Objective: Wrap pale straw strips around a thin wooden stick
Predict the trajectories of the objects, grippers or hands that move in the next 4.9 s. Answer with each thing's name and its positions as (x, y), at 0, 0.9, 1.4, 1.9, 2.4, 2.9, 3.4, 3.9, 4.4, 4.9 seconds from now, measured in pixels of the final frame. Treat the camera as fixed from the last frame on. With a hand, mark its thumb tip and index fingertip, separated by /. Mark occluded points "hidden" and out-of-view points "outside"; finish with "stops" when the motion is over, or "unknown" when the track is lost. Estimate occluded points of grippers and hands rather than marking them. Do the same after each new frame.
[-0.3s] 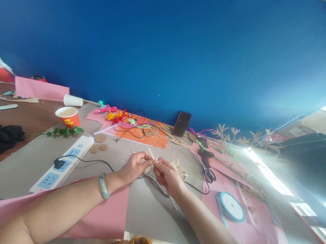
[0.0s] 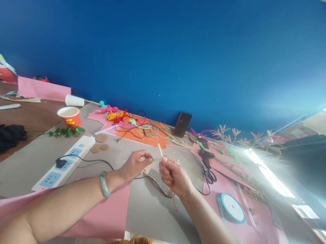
right hand: (164, 157)/(168, 165) (156, 159)/(161, 167) (171, 153)/(172, 161) (154, 159)/(157, 167) (162, 157)/(167, 166) (155, 160)/(159, 165) (162, 157)/(167, 165) (155, 161)/(158, 165) (159, 159)/(164, 166) (157, 159)/(161, 164)

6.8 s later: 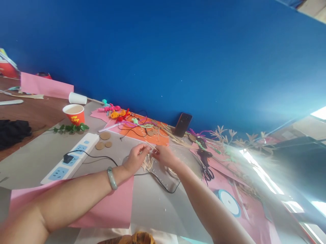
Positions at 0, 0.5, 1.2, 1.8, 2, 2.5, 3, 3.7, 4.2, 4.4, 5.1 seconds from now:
thin wooden stick with pink tip: (162, 154) (162, 157) (167, 163) (174, 169) (176, 167) (177, 167) (170, 172) (167, 174) (170, 176) (175, 173) (164, 175)
pale straw strip: hidden (149, 153) (151, 157) (157, 160) (160, 159) (162, 162) (161, 156) (162, 158) (162, 159) (163, 160) (162, 156)
left hand: (149, 147)/(151, 151) (149, 147)/(150, 151) (150, 152)/(150, 151) (154, 154)/(155, 152) (156, 156)/(157, 152) (160, 161)/(157, 164) (158, 156)/(155, 160) (160, 160)/(157, 165) (160, 159)/(157, 163) (159, 158)/(156, 162) (158, 157)/(154, 161)
right hand: (153, 155)/(153, 156) (153, 154)/(152, 157) (154, 157)/(154, 160) (161, 163)/(162, 166) (164, 158)/(165, 163) (168, 153)/(170, 163) (164, 157)/(162, 162) (160, 158)/(162, 165) (165, 157)/(169, 164) (171, 154)/(173, 161) (158, 159)/(159, 164)

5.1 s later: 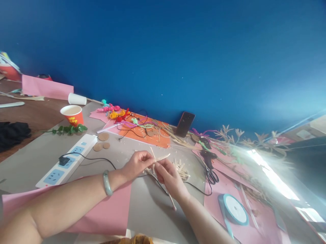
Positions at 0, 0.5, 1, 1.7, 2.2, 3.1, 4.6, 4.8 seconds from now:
thin wooden stick with pink tip: (163, 178) (165, 182) (176, 174) (165, 179) (165, 180) (172, 180) (173, 179) (181, 173)
right hand: (156, 161)/(158, 167) (158, 160)/(159, 169) (175, 154)/(175, 162) (158, 159)/(162, 169) (158, 160)/(160, 169) (168, 157)/(169, 169) (172, 157)/(173, 167) (180, 152)/(180, 161)

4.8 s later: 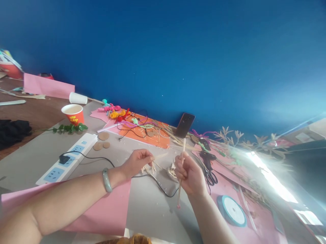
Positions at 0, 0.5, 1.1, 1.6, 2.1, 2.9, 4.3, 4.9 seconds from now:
thin wooden stick with pink tip: (181, 174) (165, 182) (177, 174) (164, 182) (171, 181) (165, 183) (163, 179) (173, 175)
right hand: (180, 153)/(180, 161) (158, 159)/(158, 169) (178, 152)/(176, 162) (158, 159)/(157, 171) (168, 157)/(169, 167) (159, 160)/(159, 169) (157, 162)/(157, 166) (173, 155)/(174, 165)

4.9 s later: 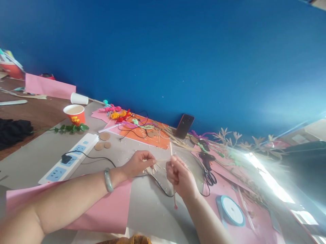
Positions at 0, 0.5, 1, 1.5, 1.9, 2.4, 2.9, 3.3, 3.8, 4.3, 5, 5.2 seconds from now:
thin wooden stick with pink tip: (173, 175) (183, 172) (191, 169) (184, 173) (168, 166) (171, 167) (176, 174) (174, 173) (174, 174) (167, 178) (166, 181) (167, 181)
pale straw strip: (161, 161) (168, 163) hidden hidden hidden hidden hidden hidden hidden hidden hidden hidden
left hand: (157, 160)/(154, 163) (157, 161)/(156, 163) (153, 154)/(153, 160) (151, 153)/(152, 158) (151, 153)/(152, 158) (152, 157)/(153, 156) (154, 161)/(155, 162) (156, 164)/(156, 165) stops
right hand: (173, 155)/(174, 165) (171, 158)/(174, 165) (181, 167)/(188, 172) (178, 178)/(180, 177) (164, 167)/(163, 169) (163, 165)/(163, 169) (162, 165)/(162, 168) (162, 162)/(161, 166) (166, 159)/(167, 165) (158, 165)/(158, 169) (157, 162)/(160, 172) (159, 162)/(161, 172)

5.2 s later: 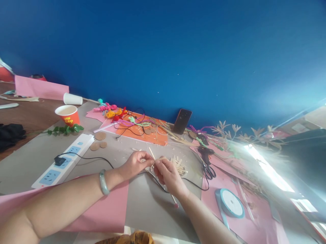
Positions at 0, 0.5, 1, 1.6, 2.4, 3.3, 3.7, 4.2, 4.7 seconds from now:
thin wooden stick with pink tip: (164, 178) (166, 178) (165, 176) (163, 178) (174, 174) (162, 179) (165, 180) (164, 179) (162, 182)
right hand: (156, 159)/(157, 169) (162, 157)/(165, 165) (158, 159)/(160, 165) (157, 160)/(158, 169) (172, 154)/(172, 162) (156, 160)/(160, 168) (162, 158)/(164, 166) (158, 161)/(160, 165) (157, 159)/(158, 171)

